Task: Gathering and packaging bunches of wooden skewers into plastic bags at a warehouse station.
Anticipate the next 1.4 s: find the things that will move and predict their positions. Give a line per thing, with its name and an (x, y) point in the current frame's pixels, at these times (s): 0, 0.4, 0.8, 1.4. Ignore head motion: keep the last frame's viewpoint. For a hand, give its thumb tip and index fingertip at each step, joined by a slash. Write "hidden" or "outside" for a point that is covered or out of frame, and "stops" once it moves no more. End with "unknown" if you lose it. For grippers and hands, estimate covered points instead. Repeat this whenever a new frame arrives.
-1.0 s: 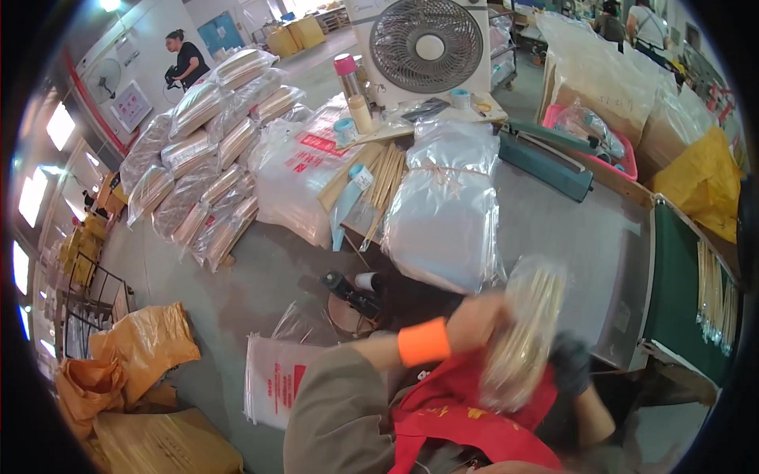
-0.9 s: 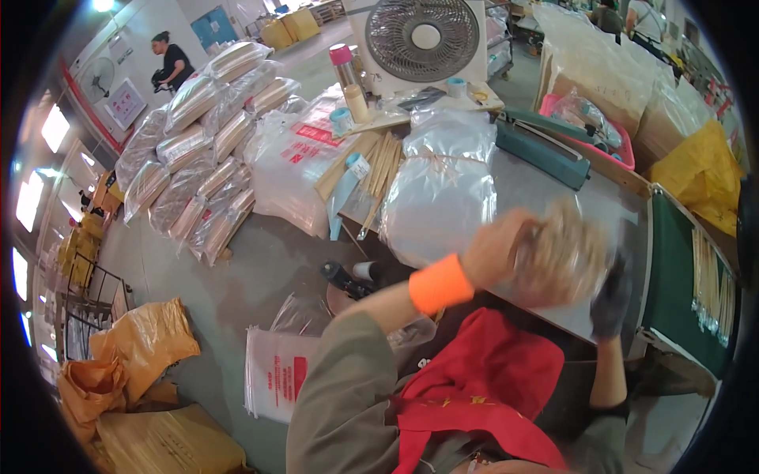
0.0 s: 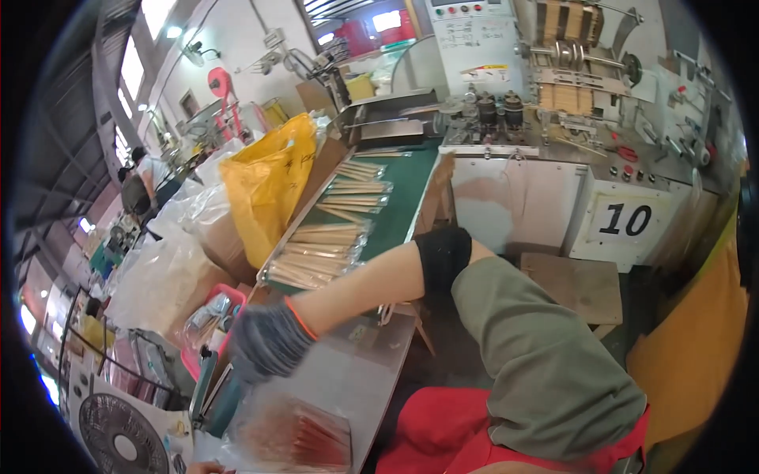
clear plastic bag of wooden skewers: (296, 436) (282, 441) (292, 430) (251, 434)
green heat sealer press arm: (203, 385) (203, 385) (211, 386) (221, 369)
left hand: outside (262, 459)/(238, 461) (265, 427)/(269, 422) (313, 460)/(305, 460)
right hand: (258, 378)/(256, 367) (250, 411)/(239, 407) (200, 357)/(194, 351) (230, 330)/(220, 326)

